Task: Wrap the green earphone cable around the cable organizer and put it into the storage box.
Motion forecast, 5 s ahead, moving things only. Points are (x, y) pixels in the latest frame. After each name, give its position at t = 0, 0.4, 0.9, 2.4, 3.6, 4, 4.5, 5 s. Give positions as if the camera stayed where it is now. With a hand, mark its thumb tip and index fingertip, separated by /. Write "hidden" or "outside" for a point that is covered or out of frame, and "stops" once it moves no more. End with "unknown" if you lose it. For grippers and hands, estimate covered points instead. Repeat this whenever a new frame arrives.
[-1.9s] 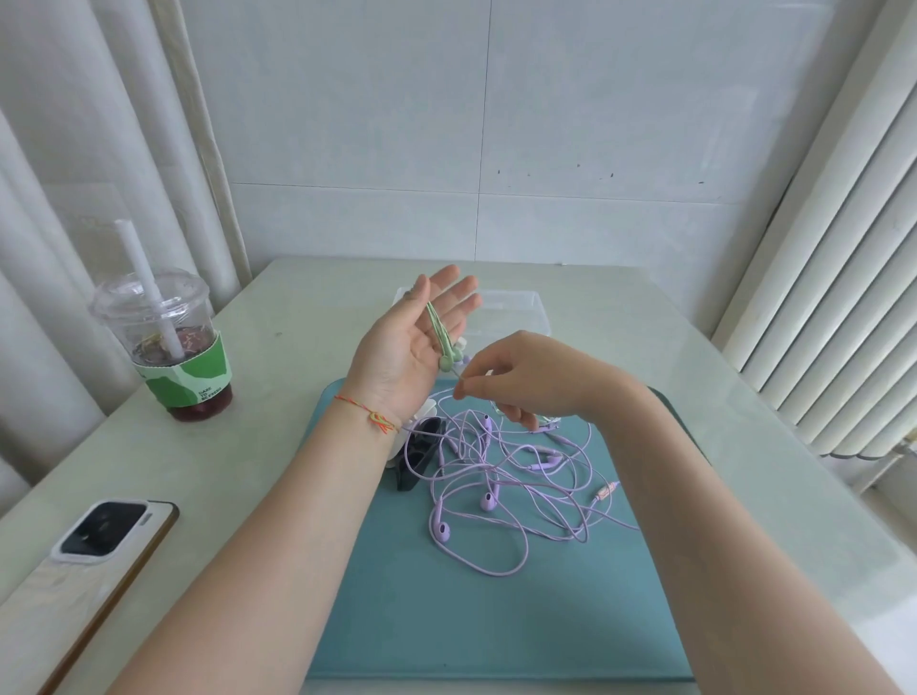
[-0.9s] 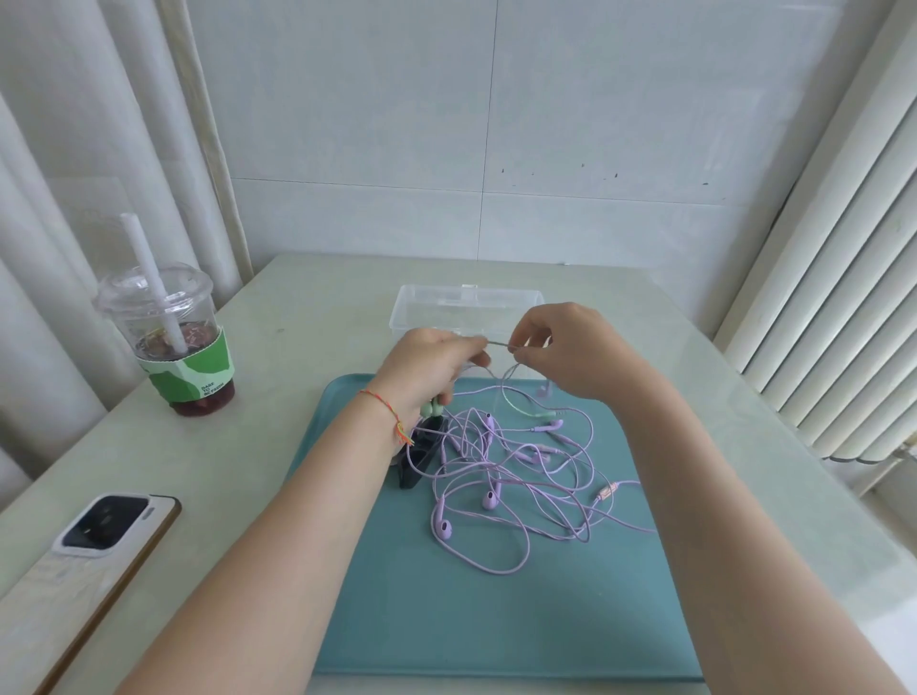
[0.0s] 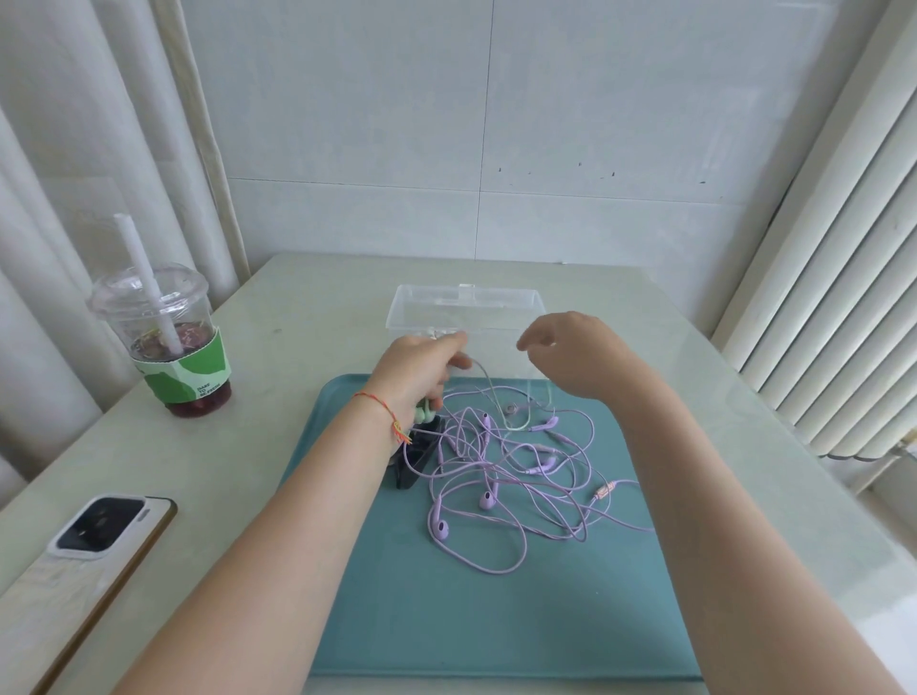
green earphones: (426, 410) (433, 381) (425, 416) (448, 333) (454, 353) (453, 330) (446, 337) (459, 350)
left hand: (465, 335)/(471, 364) (474, 316)/(472, 343) (475, 346)/(466, 378) (431, 278)/(462, 271) (441, 280)/(462, 296) (422, 271)/(458, 260) (435, 286)/(463, 279) (456, 306)/(489, 319)
right hand: (540, 346)/(520, 349) (517, 319)/(502, 319) (554, 310)/(535, 279) (482, 347)/(483, 357) (493, 329)/(477, 339) (473, 375)/(452, 384) (454, 358)/(473, 378) (454, 342)/(473, 330)

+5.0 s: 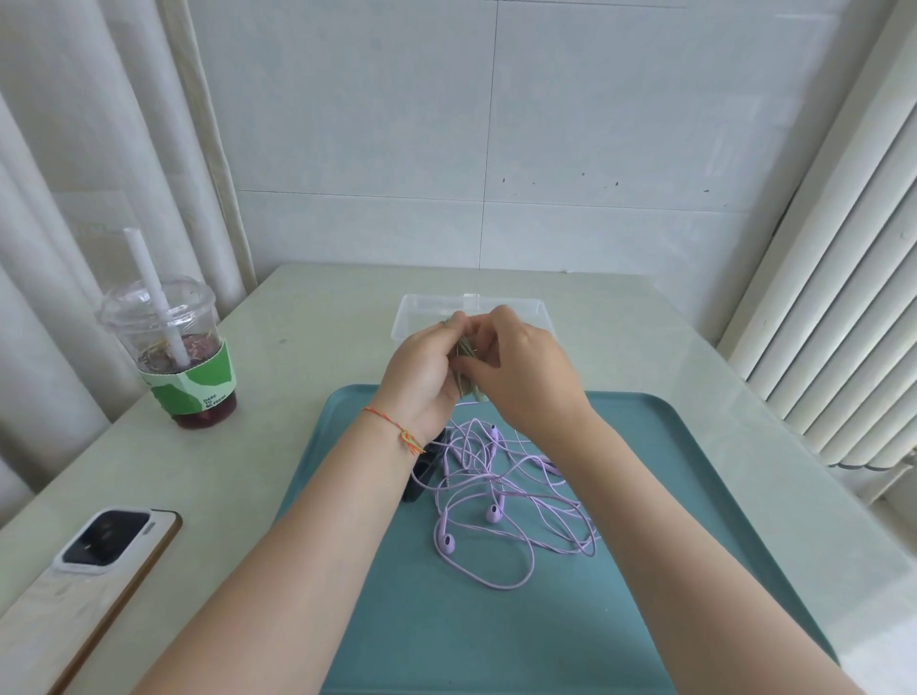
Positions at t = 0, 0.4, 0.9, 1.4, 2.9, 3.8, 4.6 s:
green earphones: (464, 361) (462, 354) (470, 358) (483, 354) (481, 363) (473, 374) (468, 364)
left hand: (462, 317)/(494, 330) (456, 321)/(488, 324) (466, 318)/(490, 329) (474, 331)/(504, 337) (449, 327)/(470, 334) (484, 312)/(495, 329) (471, 312)/(476, 308)
right hand: (459, 354)/(478, 341) (460, 354)/(471, 370) (464, 353)/(479, 341) (495, 358)/(491, 369) (503, 356)/(511, 371) (494, 368)/(505, 384) (477, 357)/(486, 362)

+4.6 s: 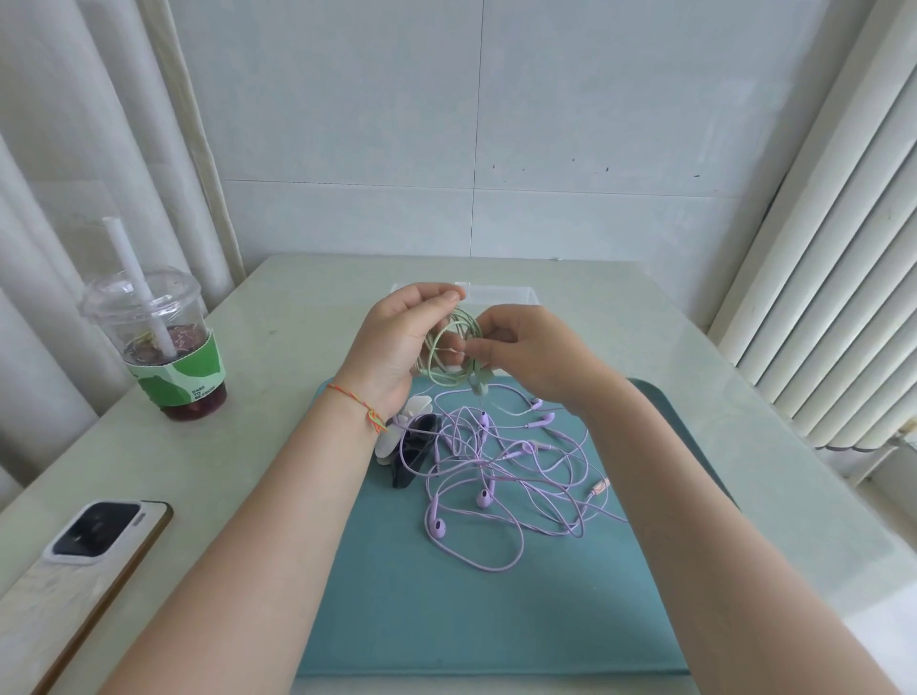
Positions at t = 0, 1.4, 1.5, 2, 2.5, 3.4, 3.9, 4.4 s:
green earphones: (456, 351) (460, 346) (461, 350) (479, 361) (478, 370) (468, 348) (456, 361) (438, 368)
left hand: (458, 299)/(463, 295) (435, 308)/(444, 290) (432, 308)/(443, 291) (486, 318)/(483, 325) (482, 329)/(484, 341) (461, 315)/(466, 320) (454, 332)/(455, 337) (391, 396)/(380, 390)
right hand: (465, 343)/(474, 348) (469, 322)/(466, 332) (471, 325)/(470, 335) (483, 316)/(474, 323) (477, 334)/(480, 325) (465, 336)/(467, 318) (464, 342)/(462, 333) (444, 350)/(439, 343)

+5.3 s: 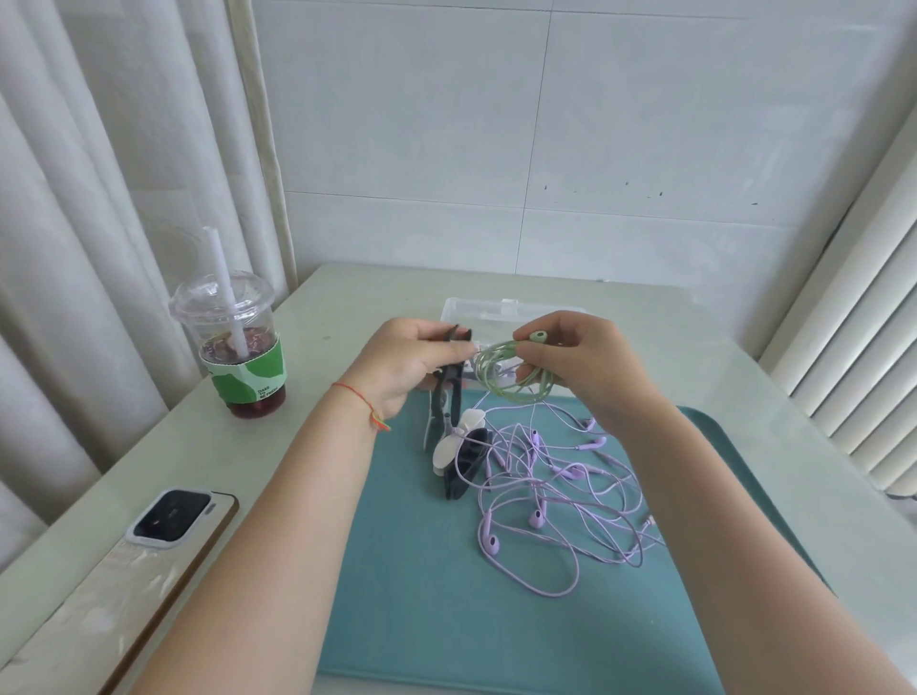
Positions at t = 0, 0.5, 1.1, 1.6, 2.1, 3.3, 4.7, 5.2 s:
green earphones: (513, 368) (528, 357) (521, 355) (519, 376) (528, 380) (522, 376) (506, 363) (521, 344)
black cable organizer: (451, 375) (444, 368) (461, 385) (485, 384) (490, 384) (502, 367) (503, 349) (506, 334)
left hand: (474, 352)/(474, 338) (451, 322)/(484, 342) (493, 318)/(513, 350) (508, 346)/(507, 369) (513, 333)/(519, 365) (536, 336)/(526, 337) (506, 316)/(487, 332) (495, 326)/(494, 320)
right hand: (521, 351)/(518, 343) (539, 340)/(534, 327) (532, 338)/(527, 325) (519, 354)/(517, 344) (530, 362)/(531, 348) (534, 324)/(508, 349) (520, 347)/(503, 327) (526, 360)/(527, 309)

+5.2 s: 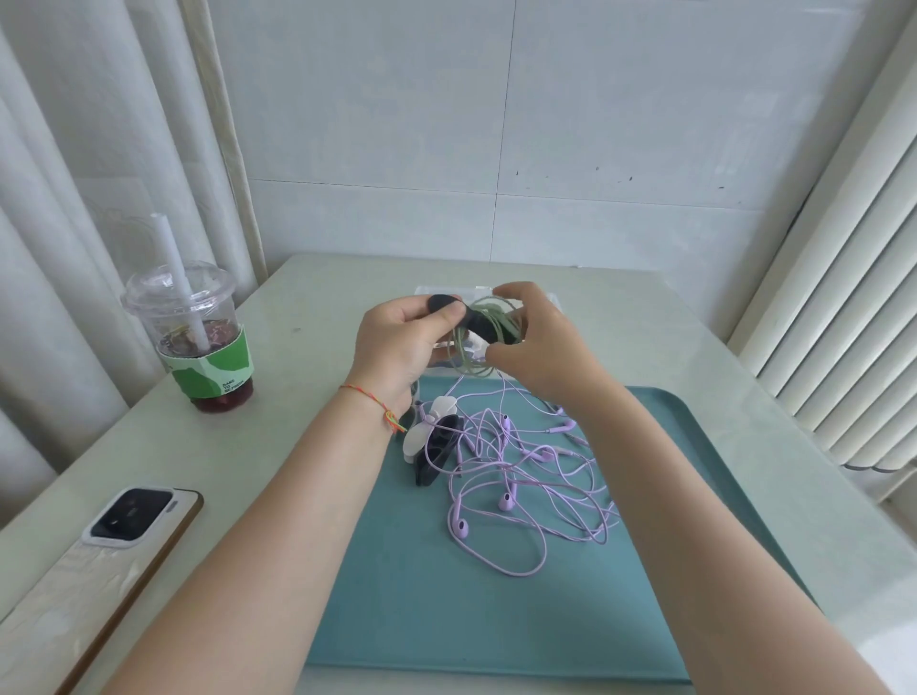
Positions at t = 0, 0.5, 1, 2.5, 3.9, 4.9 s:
green earphones: (487, 330) (497, 321) (499, 325) (505, 307) (469, 302) (471, 340)
black cable organizer: (471, 320) (479, 312) (483, 319) (488, 309) (472, 286) (476, 324)
left hand: (460, 311)/(460, 306) (469, 307)/(465, 302) (469, 314)/(467, 307) (473, 311)/(475, 288) (445, 288)/(451, 280) (452, 311)/(464, 308)
right hand: (491, 344)/(493, 294) (510, 332)/(524, 315) (522, 335)/(518, 335) (525, 316)/(503, 319) (509, 322)/(502, 317) (522, 322)/(514, 310)

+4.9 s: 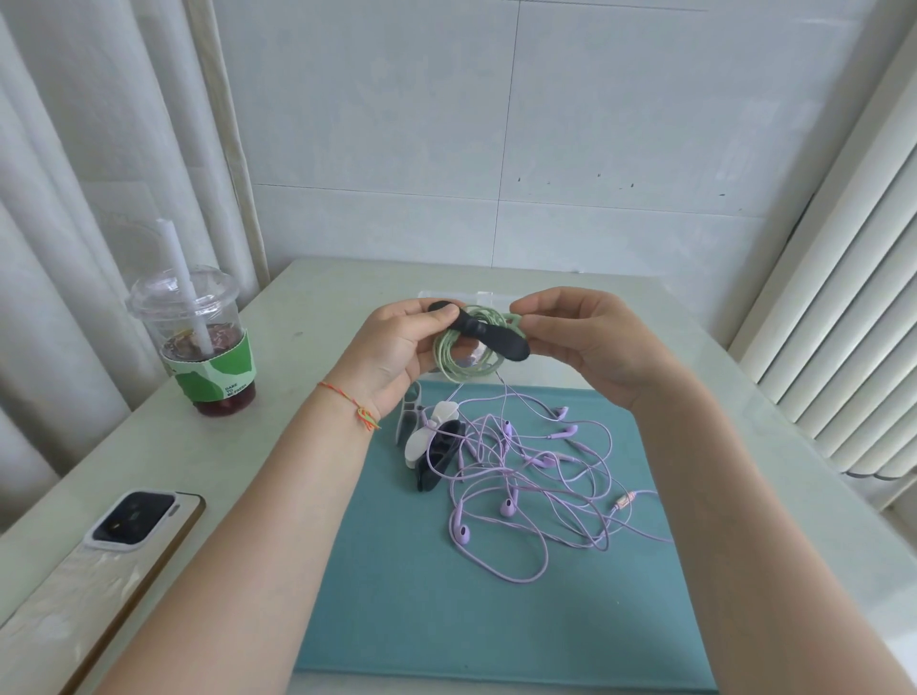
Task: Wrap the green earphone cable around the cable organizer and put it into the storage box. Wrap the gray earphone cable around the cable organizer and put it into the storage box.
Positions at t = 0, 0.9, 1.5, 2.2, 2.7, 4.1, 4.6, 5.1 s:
green earphones: (473, 345) (476, 323) (483, 308) (523, 293) (496, 343) (519, 353) stops
black cable organizer: (479, 330) (477, 306) (485, 285) (527, 281) (504, 333) (518, 344) stops
tangled purple earphones: (523, 483) (523, 483) (523, 483) (523, 483) (523, 483) (522, 474) (522, 471) (522, 455)
left hand: (455, 316)/(467, 313) (456, 308)/(454, 290) (464, 301)/(465, 310) (420, 306)/(423, 295) (436, 324)/(439, 315) (483, 329)/(478, 352) (491, 348)/(496, 362) (483, 337)/(488, 351)
right hand: (524, 328)/(516, 316) (517, 313)/(519, 313) (523, 304)/(517, 307) (559, 285)/(553, 292) (530, 320)/(530, 334) (557, 327)/(554, 346) (557, 324)/(539, 314) (586, 299)/(579, 301)

